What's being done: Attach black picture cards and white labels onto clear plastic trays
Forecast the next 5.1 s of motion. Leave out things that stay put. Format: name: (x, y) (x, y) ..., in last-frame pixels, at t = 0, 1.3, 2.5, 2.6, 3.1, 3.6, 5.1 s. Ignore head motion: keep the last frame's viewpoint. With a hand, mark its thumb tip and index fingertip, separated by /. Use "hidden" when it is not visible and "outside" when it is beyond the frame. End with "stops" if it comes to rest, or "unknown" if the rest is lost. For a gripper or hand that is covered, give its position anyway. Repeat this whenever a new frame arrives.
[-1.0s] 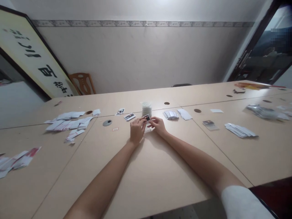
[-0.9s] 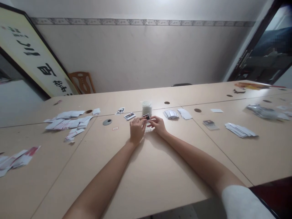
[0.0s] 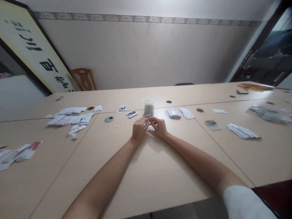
left hand: (148, 121)/(149, 120) (148, 121)/(149, 121) (145, 120)/(146, 120) (145, 119)/(147, 120) (147, 120)/(147, 120) (148, 120)/(148, 119) (139, 116)/(140, 116)
right hand: (150, 121)/(147, 121) (150, 121)/(149, 121) (151, 119)/(152, 120) (151, 119)/(152, 120) (150, 120)/(151, 122) (150, 119)/(151, 122) (154, 119)/(155, 121)

